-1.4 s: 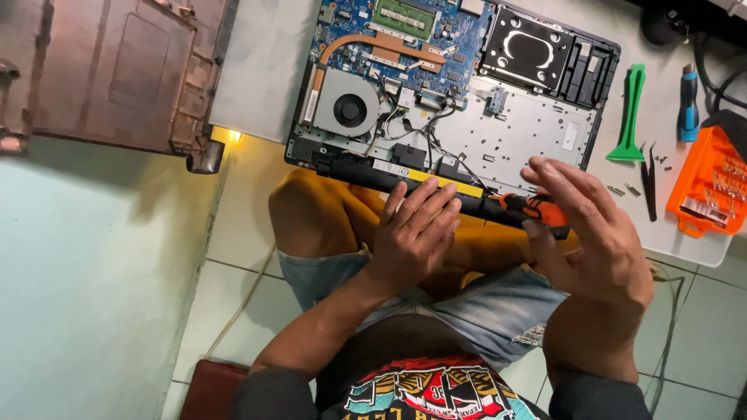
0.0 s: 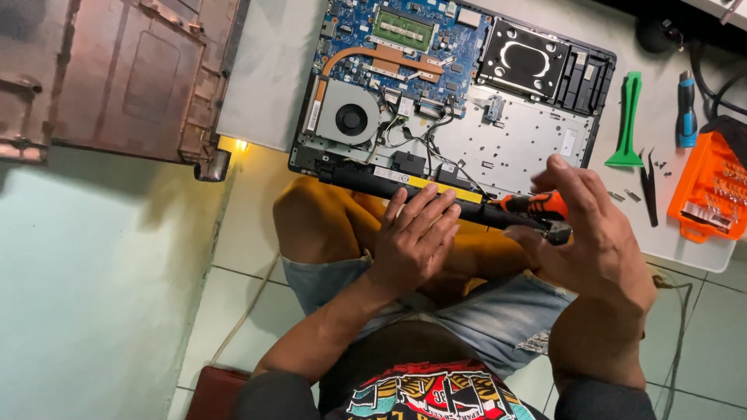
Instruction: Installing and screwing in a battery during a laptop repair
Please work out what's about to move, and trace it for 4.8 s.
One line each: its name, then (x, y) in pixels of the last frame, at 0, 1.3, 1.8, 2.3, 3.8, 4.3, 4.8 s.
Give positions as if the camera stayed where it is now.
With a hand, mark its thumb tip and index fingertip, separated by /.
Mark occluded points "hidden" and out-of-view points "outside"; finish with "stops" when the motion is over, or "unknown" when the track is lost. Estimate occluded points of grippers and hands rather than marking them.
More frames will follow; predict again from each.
right hand: (513, 232)/(555, 163) (525, 218)/(542, 168) (520, 219)/(539, 170) (520, 228)/(537, 175) (510, 214)/(528, 184) (526, 217)/(541, 179) (532, 216)/(527, 192)

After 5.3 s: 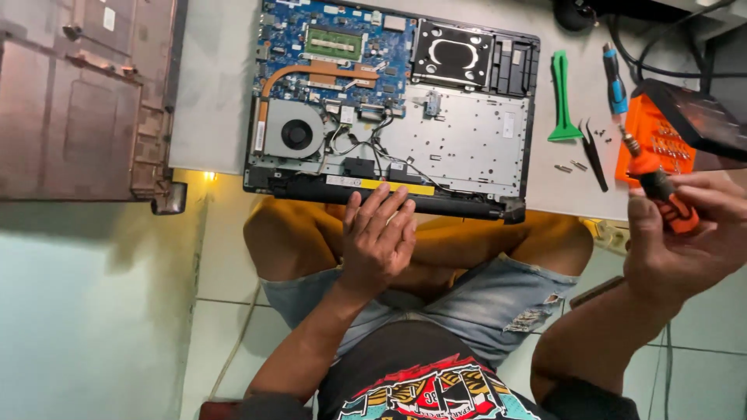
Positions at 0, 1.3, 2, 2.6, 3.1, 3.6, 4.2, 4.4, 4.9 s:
orange and black screwdriver: (658, 187) (567, 166) stops
black battery cable with connector: (376, 132) (376, 132) (376, 132) (387, 115) (383, 124) (383, 120) stops
left hand: (411, 218)/(414, 205) (414, 216)/(415, 201) (389, 154)/(373, 130) (378, 130)/(371, 123) (380, 140)/(375, 135) (384, 140)/(373, 146) stops
right hand: (643, 190)/(686, 195) (453, 247)/(462, 244) (458, 261)/(456, 244) (406, 111)/(412, 91) (403, 127)/(408, 120) (400, 126)/(401, 114) stops

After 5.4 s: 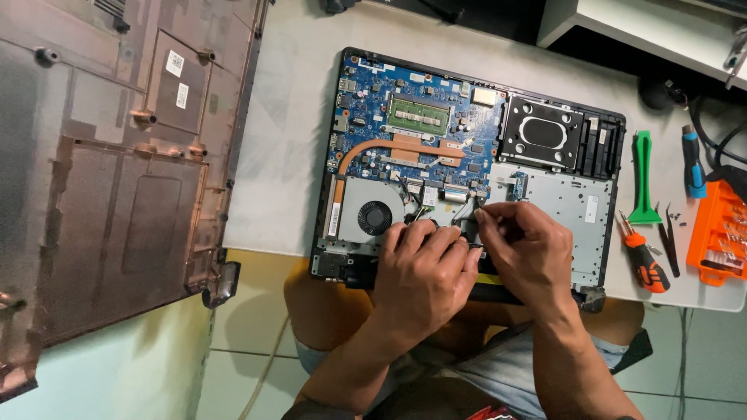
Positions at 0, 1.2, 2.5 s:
black battery cable with connector: (474, 213) (470, 216) (480, 198)
left hand: (478, 248)/(465, 242) (478, 254)/(464, 243) (463, 194)/(471, 182)
right hand: (483, 216)/(486, 215) (481, 209)/(484, 208) (502, 206)/(495, 201)

